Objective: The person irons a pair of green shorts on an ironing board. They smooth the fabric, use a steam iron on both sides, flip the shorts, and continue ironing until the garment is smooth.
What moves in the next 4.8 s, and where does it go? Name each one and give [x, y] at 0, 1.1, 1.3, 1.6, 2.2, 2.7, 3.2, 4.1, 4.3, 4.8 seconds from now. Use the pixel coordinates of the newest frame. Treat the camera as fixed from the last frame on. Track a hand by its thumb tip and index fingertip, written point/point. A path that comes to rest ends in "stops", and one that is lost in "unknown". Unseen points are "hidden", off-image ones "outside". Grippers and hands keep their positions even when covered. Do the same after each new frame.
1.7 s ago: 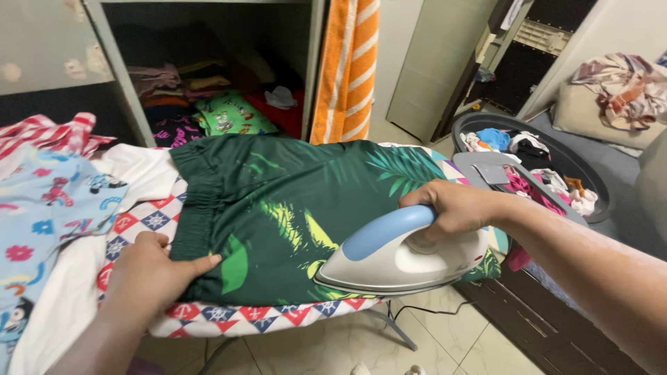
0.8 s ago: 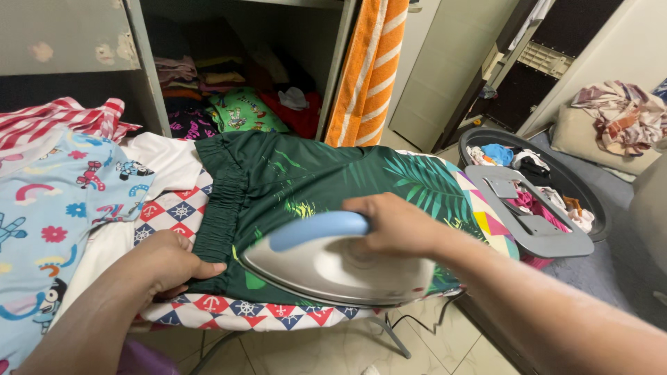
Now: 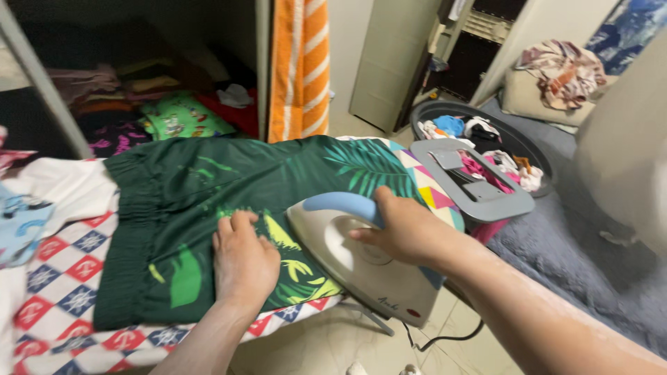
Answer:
white and blue steam iron: [363, 255] [422, 202] [441, 222] [436, 215] [432, 206] [453, 222] [445, 209] [421, 212] [426, 225] [346, 254]
green leaf-print shorts: [266, 217] [266, 217] [266, 217] [266, 217] [266, 217] [324, 234] [270, 219] stops
left hand: [263, 238]/[252, 215] [363, 238]/[351, 205] [364, 238]/[351, 207] [399, 238]/[382, 199] [380, 187]/[366, 182] [360, 143]/[356, 140] [363, 142]/[360, 134] [305, 203]/[281, 182] [282, 236]/[261, 207] [213, 248]/[196, 217]
right hand: [353, 235]/[380, 209] [407, 167]/[429, 167] [432, 190]/[454, 191] [429, 180]/[449, 183] [421, 173]/[442, 170] [444, 196]/[464, 197] [429, 179]/[439, 184] [417, 189]/[417, 183] [446, 216]/[426, 204] [358, 251]/[348, 237]

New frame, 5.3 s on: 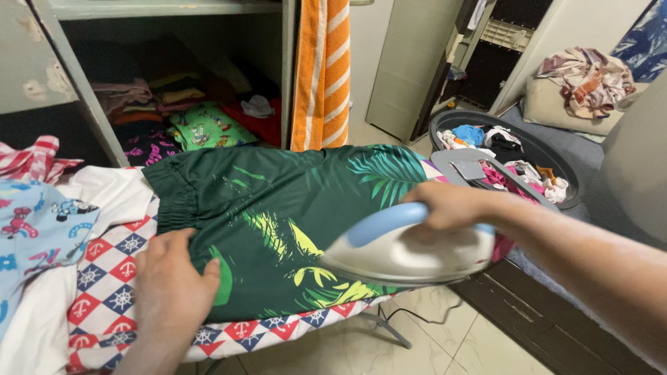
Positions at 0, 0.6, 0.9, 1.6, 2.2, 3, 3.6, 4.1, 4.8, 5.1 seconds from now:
white and blue steam iron: [409, 250] [351, 267] [338, 263] [398, 241] [325, 248] [349, 244] [379, 228] [438, 247] [420, 219] [426, 229]
green leaf-print shorts: [304, 227] [296, 225] [293, 214] [297, 225] [290, 213] [294, 216] [288, 232] stops
left hand: [216, 263]/[187, 231] [196, 272]/[178, 298] [184, 272]/[167, 282] [193, 273]/[176, 287] [183, 264]/[165, 290] [171, 266]/[161, 291] [191, 254]/[172, 233] [338, 240]/[325, 220] [339, 242]/[326, 212] [341, 240]/[327, 213]
right hand: [419, 241]/[408, 227] [368, 256]/[357, 242] [343, 247]/[336, 233] [412, 229]/[399, 217] [327, 229]/[322, 215] [361, 233]/[353, 221] [381, 209]/[377, 202] [442, 229]/[436, 219] [426, 207]/[418, 202] [432, 211]/[423, 207]

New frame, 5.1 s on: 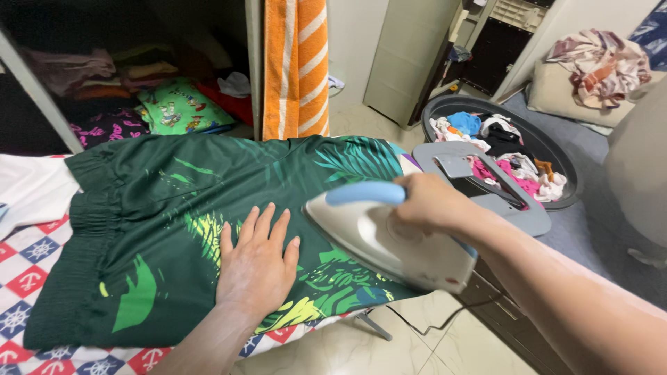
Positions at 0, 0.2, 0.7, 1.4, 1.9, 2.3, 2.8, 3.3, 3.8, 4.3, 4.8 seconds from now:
white and blue steam iron: [392, 235] [383, 198] [383, 203] [300, 208] [317, 217] [279, 236] [354, 212] [360, 235] [378, 215] [373, 261] [278, 274]
green leaf-print shorts: [235, 231] [235, 231] [235, 231] [235, 231] [235, 231] [235, 231] [235, 231] [235, 231] [235, 231] [235, 231] [249, 216]
left hand: [294, 243]/[283, 211] [295, 243]/[284, 212] [257, 246]/[232, 217] [175, 254]/[134, 219] [162, 246]/[150, 233] [151, 248]/[143, 227] [198, 248]/[186, 220] [235, 249]/[226, 215] [237, 251]/[225, 217] [215, 235]/[211, 224] [113, 259]/[46, 264]
right hand: [400, 216]/[393, 209] [388, 175]/[387, 173] [394, 193]/[383, 188] [297, 182]/[301, 173] [322, 208]/[312, 199] [281, 215]/[283, 203] [358, 193]/[362, 191] [366, 224]/[358, 213] [392, 207]/[378, 201] [393, 252]/[380, 239] [286, 254]/[281, 242]

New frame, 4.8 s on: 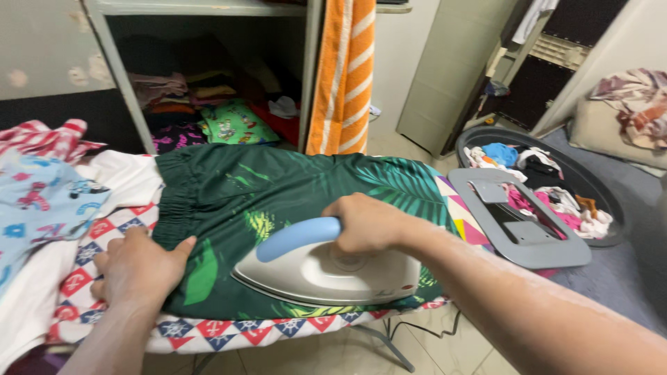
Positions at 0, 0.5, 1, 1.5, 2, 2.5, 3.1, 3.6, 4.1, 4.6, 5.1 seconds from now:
white and blue steam iron: [328, 266] [339, 230] [340, 230] [414, 219] [437, 238] [438, 201] [489, 217] [529, 206] [525, 195] stops
green leaf-print shorts: [297, 221] [290, 222] [286, 235] [286, 235] [286, 235] [286, 235] [286, 235] [286, 235] [286, 235] [300, 232] [299, 232]
left hand: [189, 246]/[140, 244] [171, 238]/[147, 245] [267, 234]/[259, 215] [294, 244]/[276, 210] [365, 248]/[345, 214] [367, 246]/[342, 212] [425, 258]/[409, 223] [459, 265]/[446, 236] [261, 217]/[236, 196] [222, 202]/[216, 210] [156, 223]/[191, 225]
right hand: [338, 248]/[332, 240] [345, 205]/[352, 189] [348, 211]/[352, 207] [409, 192]/[421, 193] [423, 213]/[435, 211] [425, 174]/[437, 185] [467, 201]/[481, 190] [513, 188]/[535, 183] [434, 164]/[443, 147] [352, 183]/[364, 176] [462, 194]/[442, 189]

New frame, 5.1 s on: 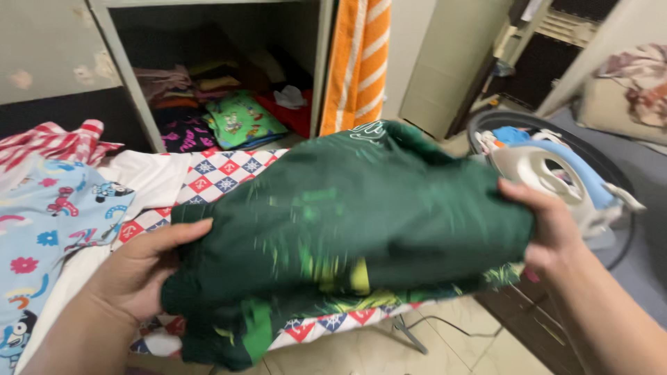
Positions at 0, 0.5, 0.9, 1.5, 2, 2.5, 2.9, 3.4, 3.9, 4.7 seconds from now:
green leaf-print shorts: [339, 229] [325, 303] [336, 260] [358, 263] [344, 264] [373, 314] [340, 233] [321, 256] [321, 261] [294, 263]
left hand: [201, 226]/[233, 226] [214, 247]/[242, 259] [253, 249]/[263, 249] [246, 241]/[236, 241] [146, 207]/[144, 201] [220, 293]/[229, 280] [208, 111]/[198, 108] [223, 231]/[219, 231] [223, 231]/[220, 236] [206, 257]/[187, 247]
right hand: [505, 185]/[480, 180] [465, 318]/[466, 318] [443, 227]/[444, 212] [439, 173]/[439, 159] [430, 162]/[436, 155] [522, 192]/[505, 183] [473, 125]/[470, 121] [445, 201]/[460, 204] [444, 193]/[445, 197] [450, 224]/[458, 219]

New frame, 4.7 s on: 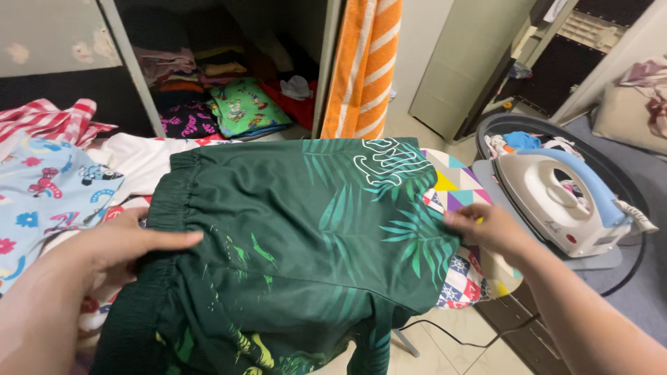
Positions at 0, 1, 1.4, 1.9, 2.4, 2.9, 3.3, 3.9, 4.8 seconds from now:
white and blue steam iron: [558, 200] [558, 200] [558, 200] [558, 200] [558, 200] [558, 200] [561, 198] [427, 202] [326, 254]
green leaf-print shorts: [287, 250] [306, 236] [306, 236] [306, 236] [306, 236] [306, 236] [306, 236] [306, 236] [285, 262]
left hand: [196, 237]/[179, 226] [320, 240]/[274, 190] [313, 226]/[257, 185] [287, 186]/[266, 162] [288, 189]/[260, 159] [408, 225]/[386, 186] [388, 218]/[362, 181] [285, 232]/[260, 203] [193, 249]/[192, 247]
right hand: [450, 223]/[459, 218] [408, 210]/[409, 186] [401, 182]/[410, 161] [391, 173]/[407, 151] [409, 168]/[426, 158] [532, 163]/[545, 137] [565, 173]/[571, 161] [427, 187]/[411, 149] [327, 238]/[356, 224]

